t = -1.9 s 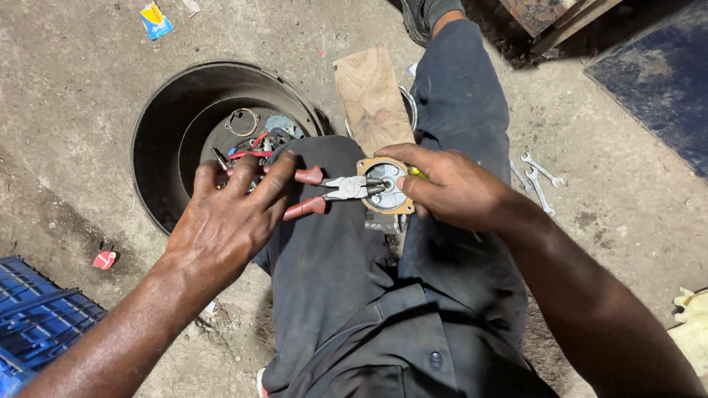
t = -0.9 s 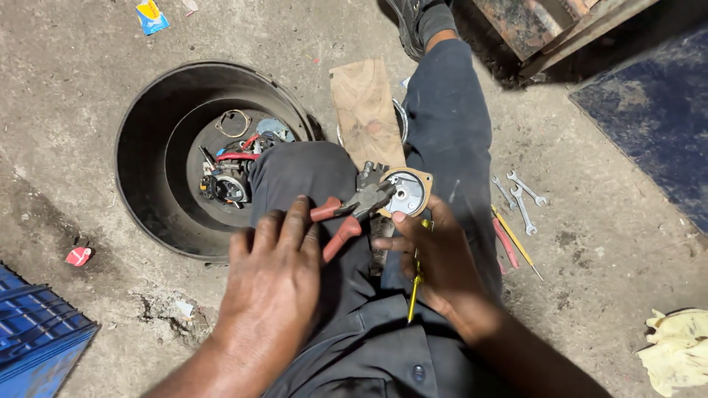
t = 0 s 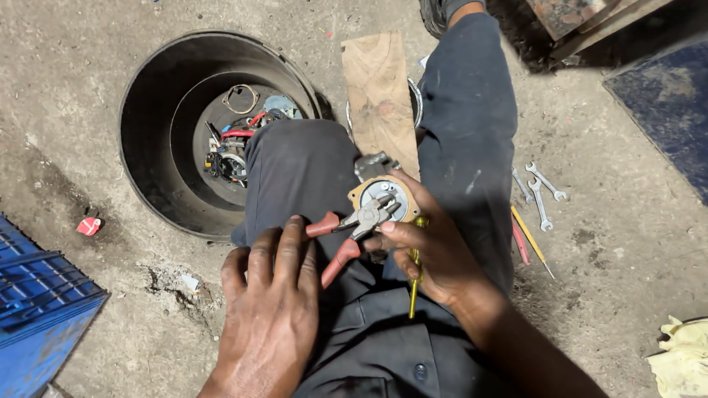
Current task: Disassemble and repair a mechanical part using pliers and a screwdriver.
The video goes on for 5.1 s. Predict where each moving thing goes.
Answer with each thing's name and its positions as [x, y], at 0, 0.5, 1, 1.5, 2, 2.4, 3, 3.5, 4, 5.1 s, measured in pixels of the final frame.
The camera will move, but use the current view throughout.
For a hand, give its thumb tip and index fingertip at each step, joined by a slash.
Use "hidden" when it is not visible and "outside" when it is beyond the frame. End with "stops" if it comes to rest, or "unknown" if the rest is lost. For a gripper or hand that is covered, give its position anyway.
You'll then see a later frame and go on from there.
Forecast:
red-handled pliers: [342, 235] [347, 235] [341, 225] [337, 227] [344, 221] [345, 221] [353, 203] [348, 211] [349, 216] [357, 218]
metal housing with tan gasket: [383, 200] [404, 186] [403, 185] [402, 187] [403, 186] [404, 187] [407, 183] [407, 185] [405, 178] [395, 171]
yellow-handled screwdriver: [416, 268] [426, 264] [426, 264] [421, 265] [421, 263] [419, 266] [424, 253] [427, 257] [424, 256] [407, 244]
left hand: [311, 287]/[305, 231] [318, 275]/[307, 225] [313, 266]/[303, 222] [310, 268]/[309, 225] [305, 264]/[307, 232] [304, 260]/[300, 239] [319, 247]/[328, 203] [319, 247]/[306, 211] [329, 253]/[318, 206] [343, 259]/[327, 221]
right hand: [389, 228]/[389, 176] [403, 217]/[413, 160] [398, 213]/[407, 161] [394, 215]/[408, 161] [399, 210]/[405, 164] [400, 209]/[404, 167] [400, 201]/[404, 163] [401, 210]/[408, 163] [396, 199]/[409, 155] [385, 189]/[401, 147]

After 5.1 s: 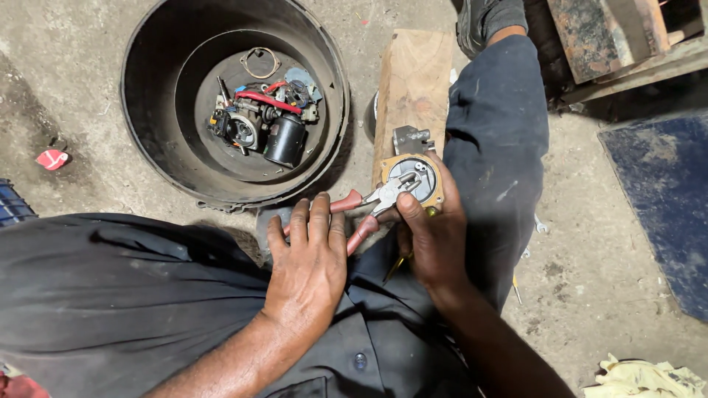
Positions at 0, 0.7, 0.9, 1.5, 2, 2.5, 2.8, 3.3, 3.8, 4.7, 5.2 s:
yellow-handled screwdriver: [409, 249] [406, 248] [408, 246] [410, 245] [410, 245] [409, 245] [410, 244] [409, 243] [412, 242] [417, 236] [416, 236]
left hand: [338, 250]/[331, 208] [342, 245]/[329, 206] [342, 244]/[332, 203] [343, 247]/[334, 204] [341, 248]/[337, 214] [344, 243]/[337, 207] [356, 235]/[332, 217] [348, 233]/[335, 214] [351, 231]/[337, 205] [327, 246]/[330, 222] [343, 236]/[343, 188]

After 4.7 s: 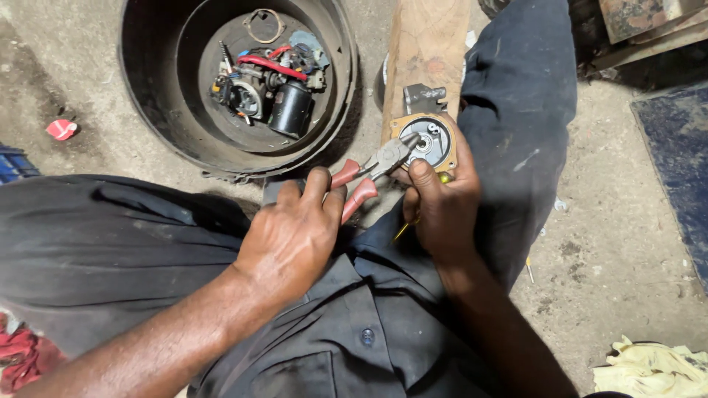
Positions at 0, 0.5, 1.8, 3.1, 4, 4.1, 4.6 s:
yellow-handled screwdriver: [418, 212] [417, 213] [414, 216] [411, 216] [406, 215] stops
left hand: [323, 222]/[325, 197] [339, 212]/[338, 161] [342, 219]/[341, 169] [335, 207]/[336, 177] [333, 208]/[326, 182] [329, 203]/[328, 154] [341, 201]/[330, 162]
right hand: [416, 157]/[434, 118] [411, 158]/[434, 114] [413, 157]/[432, 114] [408, 150]/[430, 109] [401, 154]/[431, 111] [399, 158]/[432, 113] [399, 150]/[427, 110]

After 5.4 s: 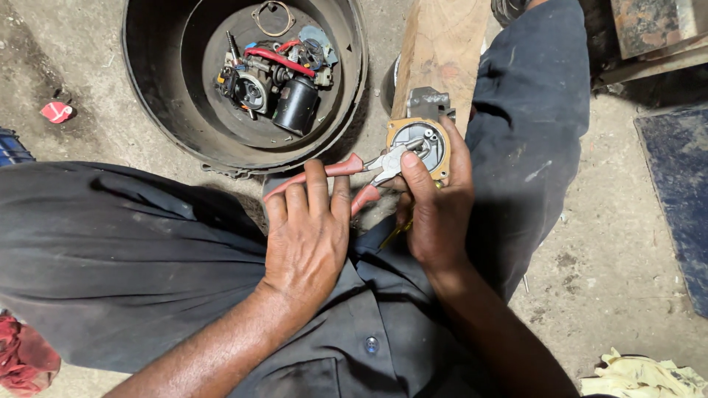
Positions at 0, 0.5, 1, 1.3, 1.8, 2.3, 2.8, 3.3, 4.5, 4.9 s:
left hand: [342, 204]/[333, 159] [341, 205]/[336, 162] [341, 206]/[338, 160] [343, 206]/[339, 165] [342, 202]/[336, 162] [337, 210]/[337, 165] [339, 206]/[334, 175] [344, 204]/[345, 162] [343, 203]/[335, 163] [345, 207]/[337, 165]

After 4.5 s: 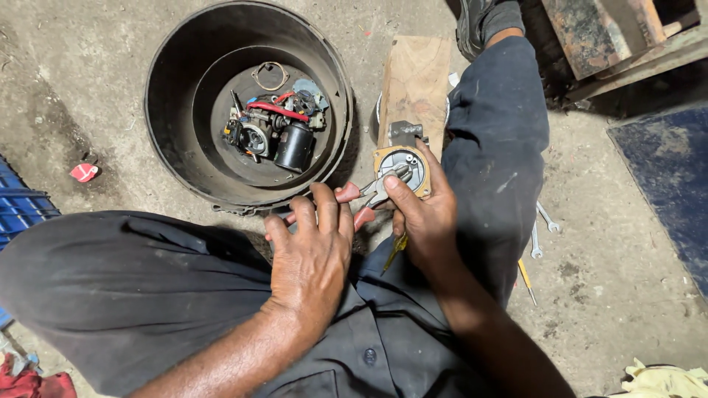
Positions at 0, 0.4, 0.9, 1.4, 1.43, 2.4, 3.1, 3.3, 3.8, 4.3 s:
left hand: [339, 231]/[329, 195] [340, 234]/[330, 196] [344, 232]/[332, 204] [341, 233]/[333, 192] [343, 232]/[333, 193] [336, 232]/[335, 199] [351, 222]/[332, 212] [354, 227]/[332, 218] [348, 237]/[341, 202] [340, 240]/[333, 204]

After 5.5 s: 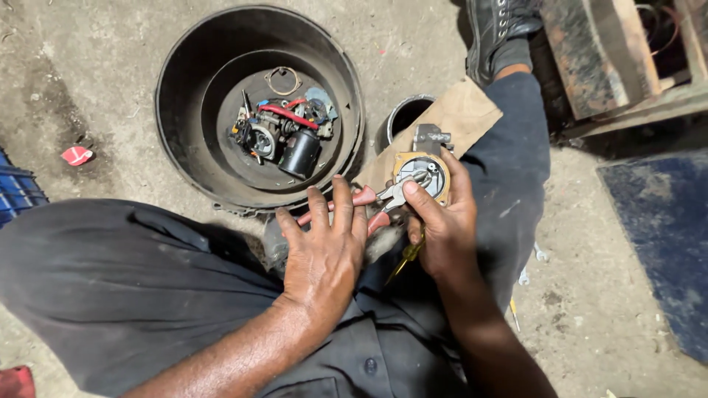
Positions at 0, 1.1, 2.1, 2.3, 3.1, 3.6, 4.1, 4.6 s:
red-handled pliers: [373, 207] [379, 203] [382, 203] [382, 203] [383, 200] stops
metal housing with tan gasket: [423, 175] [428, 173] [430, 170] [428, 169] [430, 161] [428, 162] [430, 166] [430, 167]
left hand: [355, 237]/[351, 200] [374, 225]/[358, 203] [375, 232]/[369, 199] [372, 238]/[369, 191] [368, 246]/[365, 193] [370, 239]/[366, 187] [377, 236]/[370, 192] [372, 238]/[368, 186]
right hand: [410, 186]/[429, 151] [412, 187]/[441, 150] [411, 188]/[436, 145] [411, 186]/[440, 143] [416, 179]/[443, 138] [417, 178]/[440, 137] [422, 184]/[447, 140] [422, 187]/[438, 142]

